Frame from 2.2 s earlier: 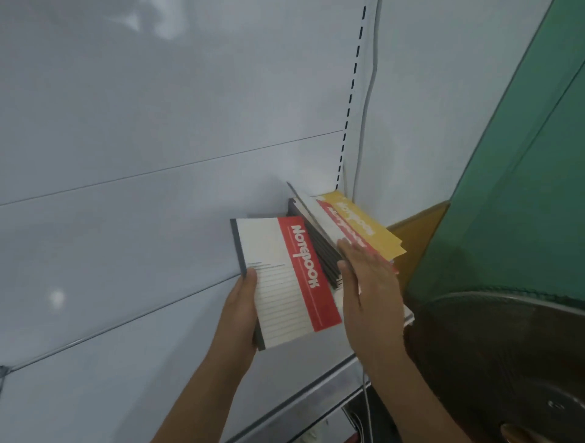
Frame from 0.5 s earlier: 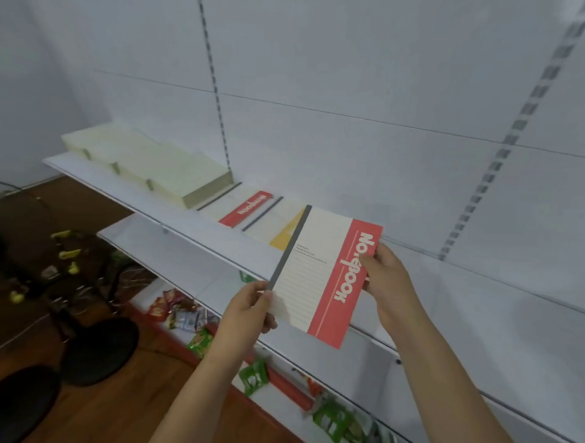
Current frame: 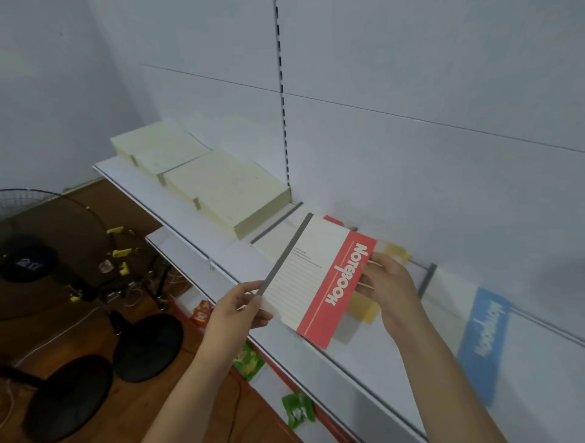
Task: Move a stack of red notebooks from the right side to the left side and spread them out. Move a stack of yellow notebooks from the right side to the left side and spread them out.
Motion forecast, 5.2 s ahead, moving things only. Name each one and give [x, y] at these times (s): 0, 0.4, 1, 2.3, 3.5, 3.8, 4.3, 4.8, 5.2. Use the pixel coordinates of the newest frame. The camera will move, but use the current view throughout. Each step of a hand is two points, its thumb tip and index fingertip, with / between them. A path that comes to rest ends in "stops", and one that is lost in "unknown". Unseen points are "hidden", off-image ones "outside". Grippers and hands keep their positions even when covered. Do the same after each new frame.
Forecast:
red-striped notebooks: [317, 279] [298, 241] [294, 236] hidden hidden hidden hidden hidden hidden
left hand: [258, 296]/[266, 282] [258, 257]/[258, 234] [262, 248]/[275, 227] unknown
right hand: [359, 261]/[355, 258] [327, 222]/[319, 226] [307, 213]/[304, 219] unknown

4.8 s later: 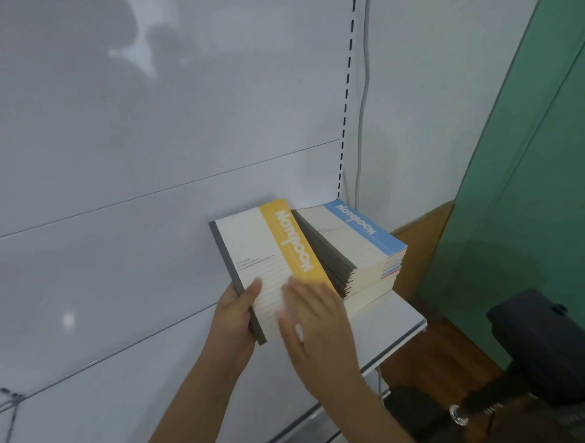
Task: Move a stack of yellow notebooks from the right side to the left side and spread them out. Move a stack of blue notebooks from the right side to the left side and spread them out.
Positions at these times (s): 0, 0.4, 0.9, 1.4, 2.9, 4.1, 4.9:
yellow-striped notebooks: [271, 267] [236, 316] outside outside outside stops
left hand: [261, 280]/[267, 268] [199, 326]/[213, 313] outside unknown
right hand: [282, 307]/[284, 286] [254, 267]/[247, 279] [27, 406]/[5, 428] outside outside outside/[429, 441] [337, 265]/[350, 259]

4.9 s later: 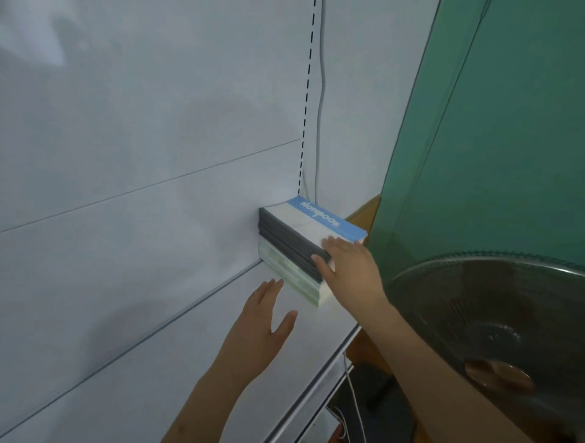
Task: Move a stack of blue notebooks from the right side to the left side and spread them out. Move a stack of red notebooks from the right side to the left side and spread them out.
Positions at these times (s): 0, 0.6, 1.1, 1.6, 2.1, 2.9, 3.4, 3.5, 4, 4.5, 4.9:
blue-striped notebooks: [311, 224] [240, 251] [265, 253] [180, 354] outside outside outside outside outside stops
left hand: [295, 309]/[282, 275] [220, 254]/[230, 243] [245, 264]/[265, 259] [151, 385]/[150, 365] outside unknown
right hand: [316, 252]/[324, 246] [314, 249]/[322, 225] [273, 297]/[267, 278] [197, 300]/[184, 303] outside outside outside outside outside [243, 283]/[267, 243] [316, 249]/[315, 250]

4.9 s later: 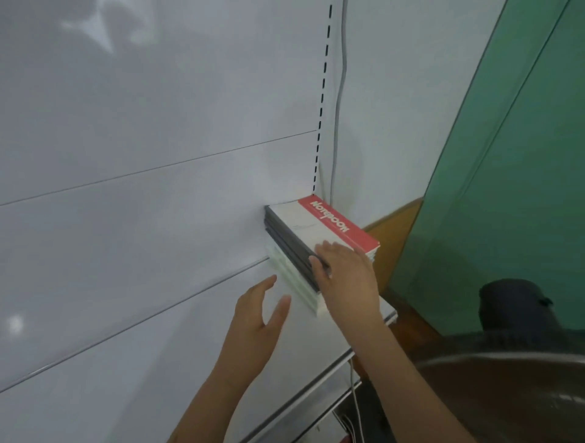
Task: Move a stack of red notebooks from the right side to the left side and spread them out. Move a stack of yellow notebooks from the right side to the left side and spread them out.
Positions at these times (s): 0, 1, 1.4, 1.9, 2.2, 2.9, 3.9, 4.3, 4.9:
red-striped notebooks: [320, 228] [238, 285] [72, 393] hidden hidden hidden hidden hidden hidden
left hand: [287, 294]/[278, 273] [199, 277]/[222, 272] [40, 416]/[47, 390] unknown
right hand: [311, 255]/[314, 256] [293, 260]/[293, 237] [108, 363]/[114, 327] unknown

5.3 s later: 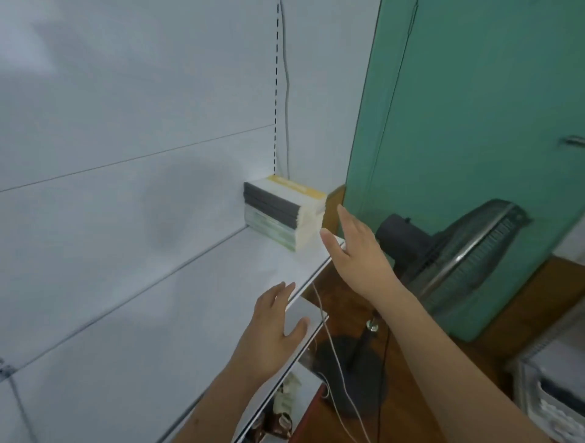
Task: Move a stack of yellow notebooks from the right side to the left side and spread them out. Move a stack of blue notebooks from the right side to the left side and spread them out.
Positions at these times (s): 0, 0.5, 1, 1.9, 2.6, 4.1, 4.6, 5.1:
yellow-striped notebooks: [287, 190] [287, 190] [223, 222] [233, 255] outside outside outside outside
left hand: [308, 313]/[293, 277] [279, 254]/[269, 237] [239, 223]/[239, 217] [234, 257]/[227, 253] outside unknown
right hand: [322, 229]/[339, 204] [289, 212]/[298, 204] [286, 204]/[287, 193] [255, 221]/[250, 214] outside outside unknown

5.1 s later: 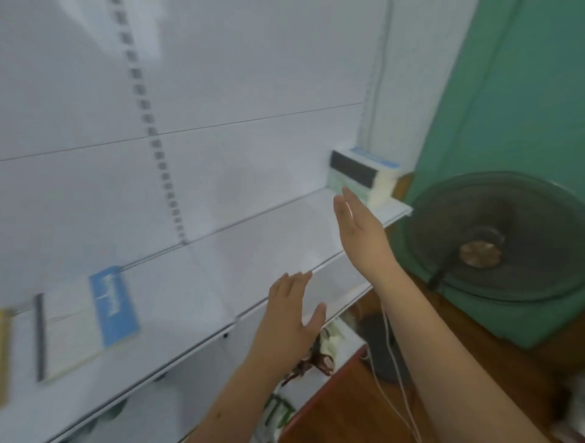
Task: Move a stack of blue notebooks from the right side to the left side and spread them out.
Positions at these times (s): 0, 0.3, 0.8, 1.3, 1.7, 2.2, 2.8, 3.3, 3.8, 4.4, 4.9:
blue-striped notebooks: [367, 159] [367, 159] [367, 159] [367, 159] [342, 176] [340, 185] [327, 196] [254, 258] [119, 303] [84, 310] [85, 303]
left hand: [323, 298]/[311, 266] [406, 281]/[392, 253] [392, 216]/[381, 200] [371, 187]/[365, 174] [345, 169]/[345, 165] [335, 169]/[335, 173] [327, 195]/[322, 193] [241, 271]/[232, 269] [126, 347]/[80, 325] [85, 356]/[52, 322] [117, 296]/[73, 268]
right hand: [339, 194]/[344, 182] [440, 190]/[438, 180] [410, 153]/[414, 149] [377, 170]/[377, 174] [373, 171]/[368, 169] [384, 162]/[377, 168] [347, 171]/[339, 168] [253, 221]/[253, 233] [131, 256]/[125, 269] [93, 269]/[106, 275] [117, 241]/[145, 231]

